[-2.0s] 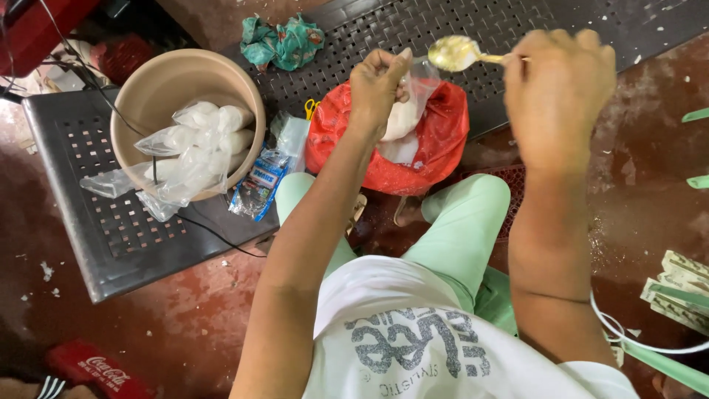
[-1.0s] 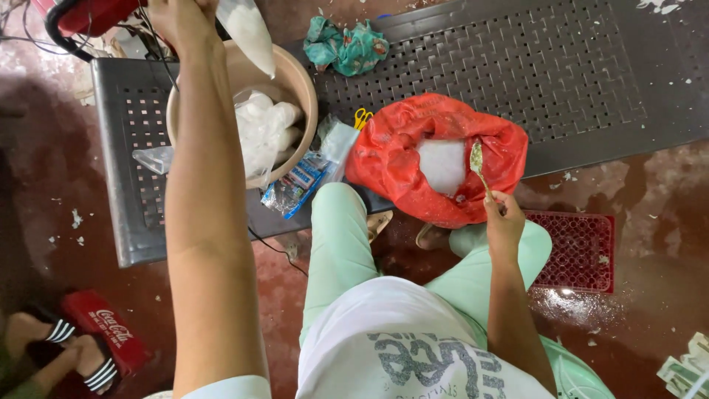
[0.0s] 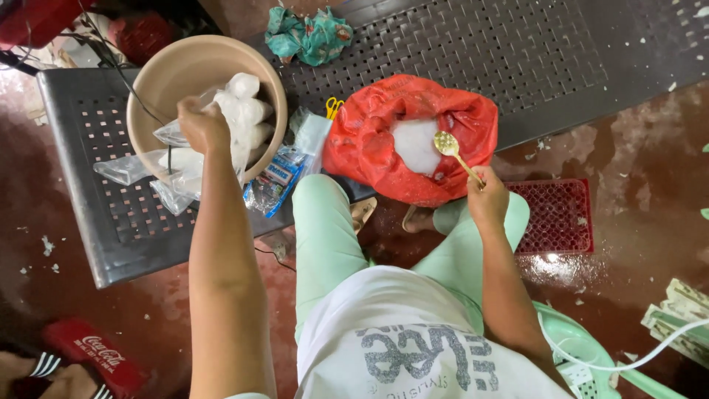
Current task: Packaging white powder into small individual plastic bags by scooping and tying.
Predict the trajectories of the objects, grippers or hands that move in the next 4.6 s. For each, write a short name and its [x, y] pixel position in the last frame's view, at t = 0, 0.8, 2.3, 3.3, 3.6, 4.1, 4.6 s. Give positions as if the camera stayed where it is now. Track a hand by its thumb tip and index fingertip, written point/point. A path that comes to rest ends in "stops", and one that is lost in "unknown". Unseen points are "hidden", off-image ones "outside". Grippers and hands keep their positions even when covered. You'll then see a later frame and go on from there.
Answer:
small clear bag filled with white powder: [229, 131] [215, 156] stops
gold spoon: [461, 162] [452, 108] hidden hidden hidden hidden hidden
left hand: [215, 106]/[200, 103] [402, 118]/[387, 110] [366, 149]/[340, 121] [373, 136]/[355, 110] [368, 138]/[352, 113] [376, 137]/[362, 111] [377, 129]/[365, 104]
right hand: [470, 177]/[470, 171] [458, 121]/[457, 122] [440, 111]/[434, 107] [431, 111]/[427, 108] [437, 124]/[435, 124] [473, 117]/[475, 108] [473, 120]/[471, 117]

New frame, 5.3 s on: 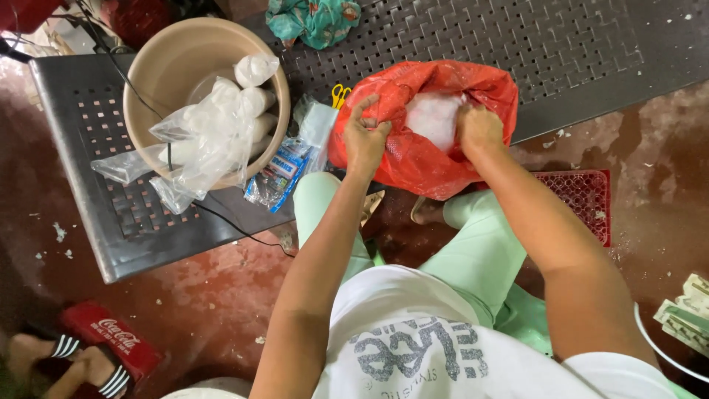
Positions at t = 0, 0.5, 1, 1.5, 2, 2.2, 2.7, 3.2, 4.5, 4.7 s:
gold spoon: hidden hidden hidden [451, 120] [448, 143] [461, 138] [441, 153] [438, 146] hidden hidden
red sack of white powder: [425, 127] [426, 132] [425, 132] [422, 132] [421, 135] [425, 134] [421, 142] [416, 146] stops
left hand: [388, 127]/[376, 99] [387, 139]/[377, 115] [388, 145]/[378, 122] [389, 146]/[374, 120] [439, 200]/[445, 164] [433, 205]/[431, 189] [416, 222]/[418, 216] [407, 233]/[410, 231] [407, 232]/[411, 225] [407, 231]/[410, 226]
right hand: [465, 114]/[470, 118] [470, 139]/[463, 140] [463, 131]/[459, 121] [467, 131]/[465, 136] [464, 144]/[463, 149] [476, 139]/[477, 149] [458, 147]/[451, 148] [445, 139]/[443, 145] [445, 139]/[446, 142] [421, 165]/[419, 167]

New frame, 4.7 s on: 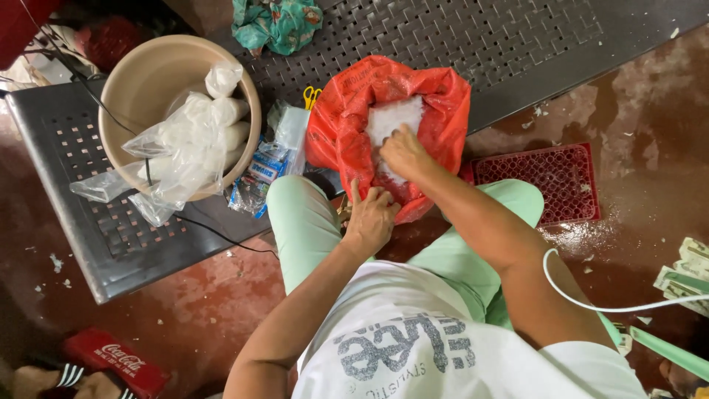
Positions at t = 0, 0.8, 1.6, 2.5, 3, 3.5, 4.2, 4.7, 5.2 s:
red sack of white powder: [389, 135] [389, 135] [391, 132] [387, 131] [385, 126] [391, 126] [396, 122] [379, 116] [379, 116]
left hand: [390, 219]/[392, 213] [393, 215]/[398, 211] [398, 210]/[404, 206] [394, 208]/[403, 208] [383, 185]/[387, 179] [390, 141]/[384, 115] [355, 77]/[347, 72] [391, 64]/[393, 63] [335, 48]/[363, 41]
right hand: [398, 154]/[396, 156] [406, 146]/[406, 152] [409, 128]/[414, 134] [436, 110]/[433, 118] [446, 106]/[452, 92] [455, 92]/[460, 88] [440, 76]/[441, 74] [460, 32]/[450, 22] [422, 60]/[418, 46]

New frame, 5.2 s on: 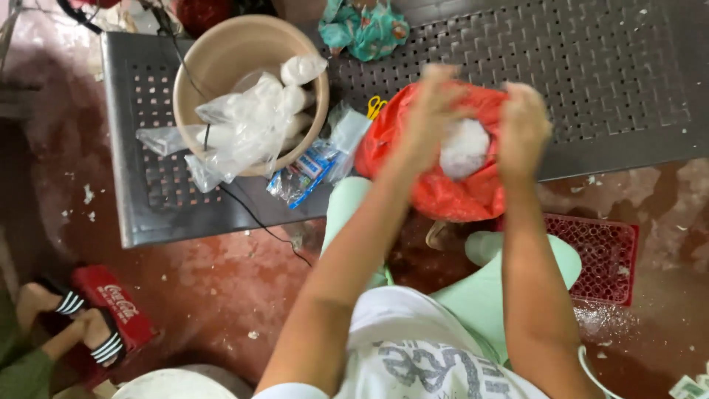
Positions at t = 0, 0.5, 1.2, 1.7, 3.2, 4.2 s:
empty clear plastic bag: hidden hidden [356, 119] [341, 135] [344, 131] [347, 105]
left hand: [430, 70]/[454, 68] [342, 137]/[339, 120] [343, 124]/[347, 113] [309, 140]/[311, 142] [332, 141]/[333, 145] [334, 93]/[331, 96]
right hand: [510, 103]/[509, 87] [658, 225]/[661, 207] [611, 226]/[609, 212] [632, 240]/[627, 226] [635, 260]/[629, 248] [634, 265]/[626, 256]

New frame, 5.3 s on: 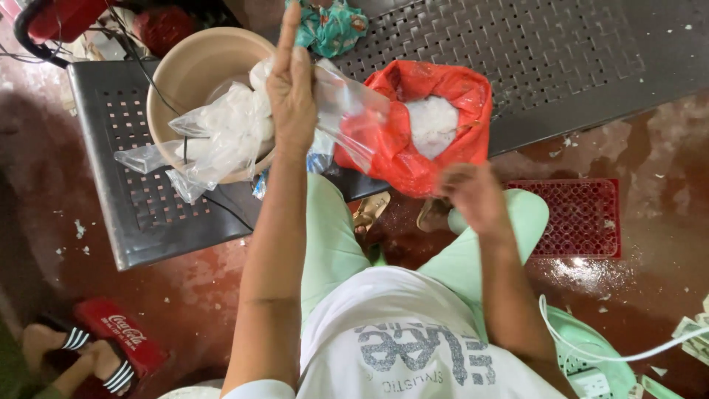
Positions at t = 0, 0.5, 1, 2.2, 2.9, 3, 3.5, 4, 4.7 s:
empty clear plastic bag: [346, 113] [430, 138] [501, 129] [432, 159] [415, 185] [410, 203] [408, 197] [410, 205] [424, 179]
left hand: [303, 53]/[291, 13] [383, 157]/[379, 128] [350, 145]/[392, 125] [424, 184]/[414, 184] [400, 201]/[395, 198] [400, 187]/[396, 189] [397, 181]/[394, 181] [403, 186]/[398, 188] [425, 188]/[416, 181]
right hand: [491, 165]/[457, 169] [448, 128]/[439, 113] [561, 106]/[557, 77] [417, 193]/[424, 179] [426, 182]/[425, 191] [410, 201]/[412, 208] [416, 200]/[417, 214] [410, 210]/[412, 208] [424, 188]/[431, 179]

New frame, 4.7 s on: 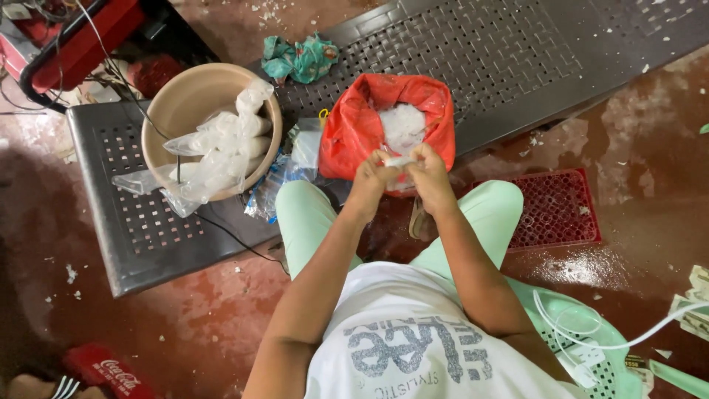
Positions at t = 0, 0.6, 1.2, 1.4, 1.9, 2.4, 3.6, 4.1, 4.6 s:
empty clear plastic bag: [400, 158] [414, 158] [397, 149] [400, 144] [391, 122] [377, 113] [385, 104] [381, 112] [392, 113]
left hand: [402, 166]/[393, 161] [402, 166]/[418, 165] [408, 178]/[418, 172] [394, 182]/[417, 158] [366, 143]/[361, 109] [340, 130]/[339, 112] [371, 109]/[363, 87] [363, 123]/[374, 113] [369, 122]/[376, 107]
right hand: [401, 167]/[406, 159] [420, 164]/[431, 147] [403, 188]/[400, 183] [399, 180]/[397, 163] [432, 123]/[425, 117] [402, 118]/[423, 87] [400, 110]/[404, 97] [401, 108]/[391, 102] [396, 122]/[393, 95]

